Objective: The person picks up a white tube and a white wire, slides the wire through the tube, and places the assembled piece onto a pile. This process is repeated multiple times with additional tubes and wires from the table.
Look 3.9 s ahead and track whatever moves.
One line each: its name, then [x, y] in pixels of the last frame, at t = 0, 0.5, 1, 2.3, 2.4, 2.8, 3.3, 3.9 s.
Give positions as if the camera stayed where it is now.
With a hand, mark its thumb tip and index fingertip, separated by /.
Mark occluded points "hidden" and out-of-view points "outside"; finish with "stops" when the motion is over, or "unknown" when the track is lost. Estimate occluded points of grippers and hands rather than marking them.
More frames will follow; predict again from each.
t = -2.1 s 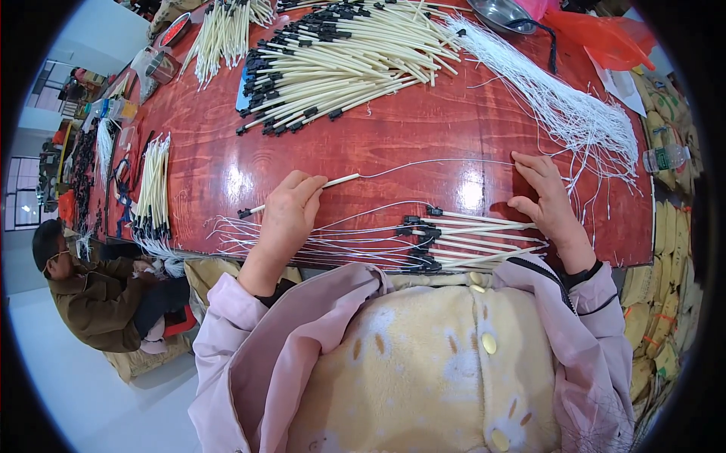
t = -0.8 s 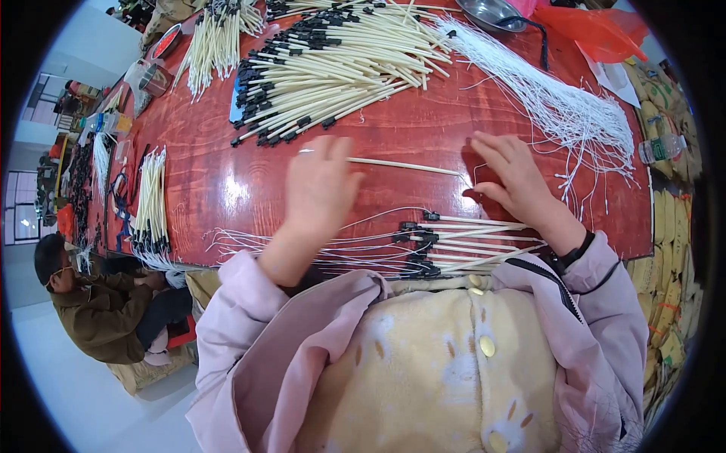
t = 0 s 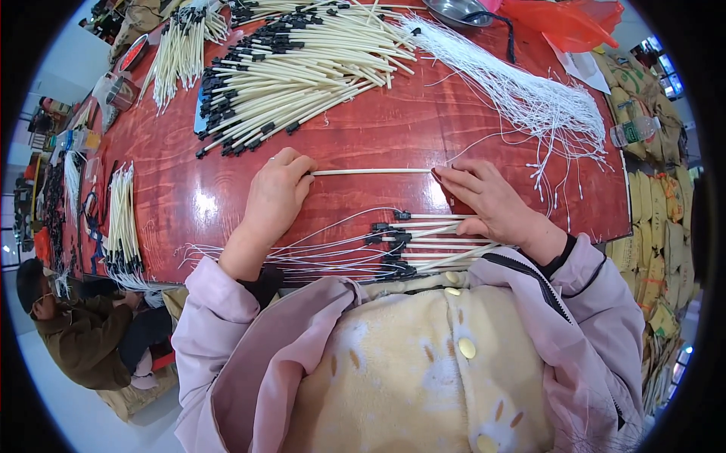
white tube with black tip: [364, 164] [367, 163] [364, 164] [393, 175] [393, 174] [431, 194] [451, 218] [451, 218]
thin white wire: [447, 164] [443, 150] [440, 148] [452, 134] [448, 133] [342, 192] [347, 218] [347, 218]
right hand: [456, 238]/[443, 176] [445, 222]/[445, 159] [444, 220]/[441, 159] [416, 179]/[409, 159] [414, 178]/[413, 168] [466, 199]/[473, 192] [488, 205]/[484, 191] [557, 123]/[548, 101]

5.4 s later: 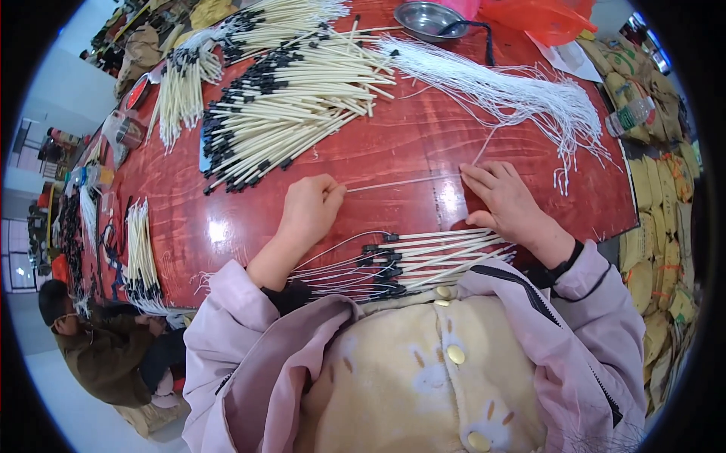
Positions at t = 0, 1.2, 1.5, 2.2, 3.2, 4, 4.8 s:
white tube with black tip: hidden hidden [287, 122] [257, 226] [267, 218] [358, 201] [371, 205]
thin white wire: [454, 174] [455, 181] [453, 180] [451, 181] [449, 182] [428, 164] [432, 147]
left hand: [344, 190]/[334, 198] [288, 106]/[296, 95] [319, 105]/[329, 89] [286, 217]/[287, 204] [295, 210]/[298, 197] [396, 208]/[400, 195] [314, 237]/[310, 232]
right hand: [465, 227]/[467, 173] [467, 214]/[467, 179] [466, 212]/[467, 180] [465, 211]/[464, 178] [462, 216]/[462, 179] [420, 227]/[413, 176] [413, 194]/[415, 190]

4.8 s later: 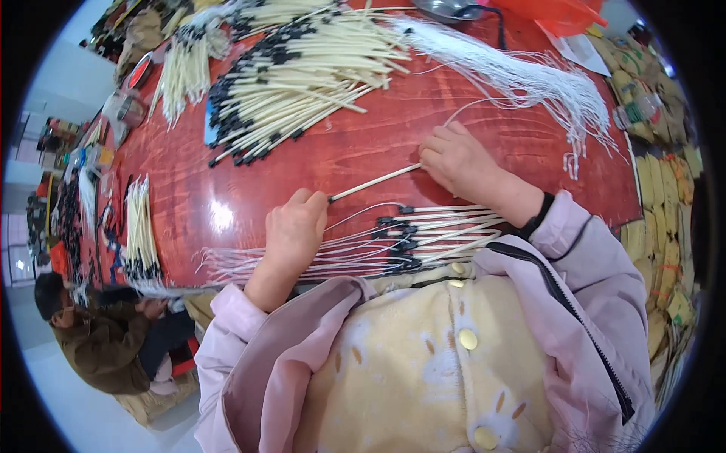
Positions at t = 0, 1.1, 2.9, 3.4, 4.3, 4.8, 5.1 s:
white tube with black tip: [383, 179] [376, 156] [449, 210] [455, 210] stops
thin white wire: [447, 122] [457, 117] [345, 226] [366, 213] hidden hidden hidden
thin white wire: hidden hidden hidden [498, 133] [497, 154] [483, 156] [483, 157]
left hand: [325, 211]/[321, 205] [322, 163]/[320, 145] [180, 262]/[178, 262] [406, 152]/[404, 134] [386, 150]/[374, 153] [353, 138]/[348, 131] [364, 110]/[366, 106]
right hand: [427, 169]/[429, 164] [428, 161]/[436, 159] [506, 207]/[513, 200] [494, 162]/[501, 132] [502, 198]/[508, 154] [492, 199]/[498, 150] [493, 192]/[498, 153]

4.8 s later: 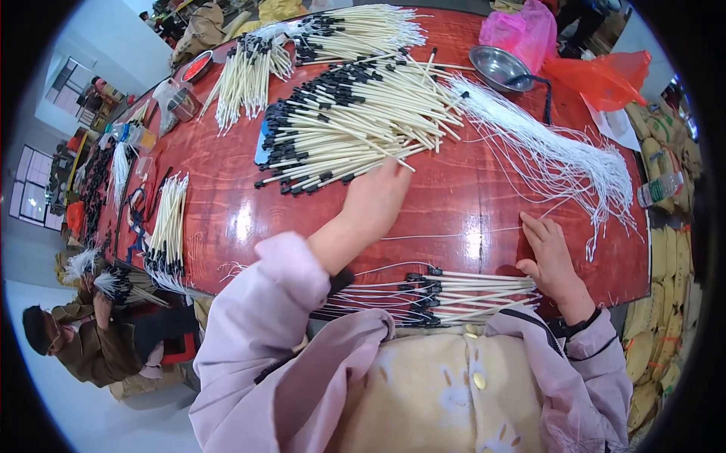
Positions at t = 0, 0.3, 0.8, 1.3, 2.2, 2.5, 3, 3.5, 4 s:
white tube with black tip: [372, 146] [379, 150] [318, 226] [313, 248] [358, 234] [412, 229] [425, 229] [479, 232] [478, 279]
thin white wire: [513, 229] [512, 230] [512, 226] [510, 227] [501, 229] [480, 221] [470, 227] [393, 229] [390, 263]
left hand: [400, 192]/[395, 184] [414, 167]/[417, 163] [367, 225]/[370, 216] [353, 238]/[355, 233] [403, 230]/[404, 226] [459, 245]/[462, 230] [367, 240]/[360, 238] [225, 229]/[223, 218] [389, 241]/[385, 222]
right hand: [513, 271]/[527, 224] [515, 265]/[526, 227] [514, 258]/[525, 222] [511, 256]/[525, 222] [497, 269]/[513, 222] [478, 266]/[486, 214] [475, 231]/[477, 224] [524, 245]/[533, 240] [521, 231]/[530, 198]

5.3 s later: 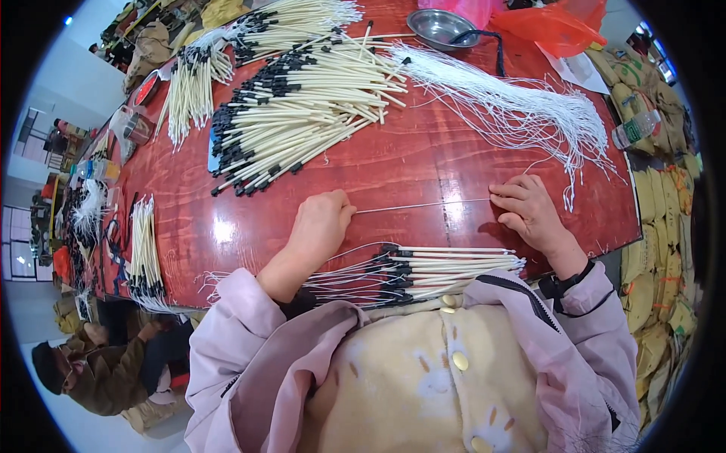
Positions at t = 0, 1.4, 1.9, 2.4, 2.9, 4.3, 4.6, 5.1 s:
white tube with black tip: hidden [259, 208] [277, 240] [280, 240] [293, 236] [294, 230] [301, 227] [305, 223]
left hand: [352, 210]/[345, 206] [307, 189]/[307, 183] [321, 227]/[323, 220] [324, 227]/[325, 218] [334, 218]/[335, 210] [347, 213]/[342, 200] [363, 211]/[354, 201] [362, 197]/[358, 188]

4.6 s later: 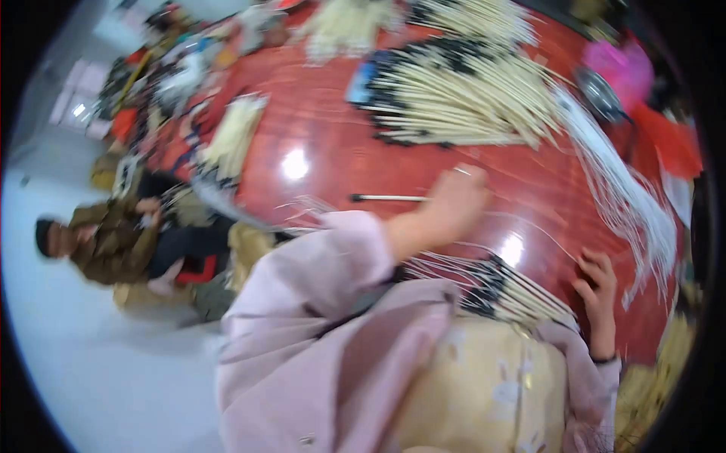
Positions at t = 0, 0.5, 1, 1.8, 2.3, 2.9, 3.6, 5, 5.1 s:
white tube with black tip: [414, 198] [420, 199] [422, 190] [399, 182] [401, 176] [415, 171] [489, 215] [538, 290] [538, 290]
thin white wire: [567, 254] [567, 247] [569, 250] [568, 255] [567, 255] [569, 254] [542, 244] hidden hidden
left hand: [477, 215]/[474, 202] [487, 202]/[487, 192] [471, 177]/[470, 166] [438, 185]/[433, 178] [440, 180]/[435, 173] [453, 180]/[453, 176] [436, 202]/[422, 188] [527, 244]/[533, 228] [547, 233]/[549, 224]
right hand: [576, 286]/[583, 262] [577, 283]/[581, 256] [579, 282]/[581, 257] [570, 286]/[577, 261] [569, 285]/[577, 260] [568, 286]/[575, 260] [539, 253]/[547, 225] [574, 243]/[591, 223] [570, 252]/[588, 231]

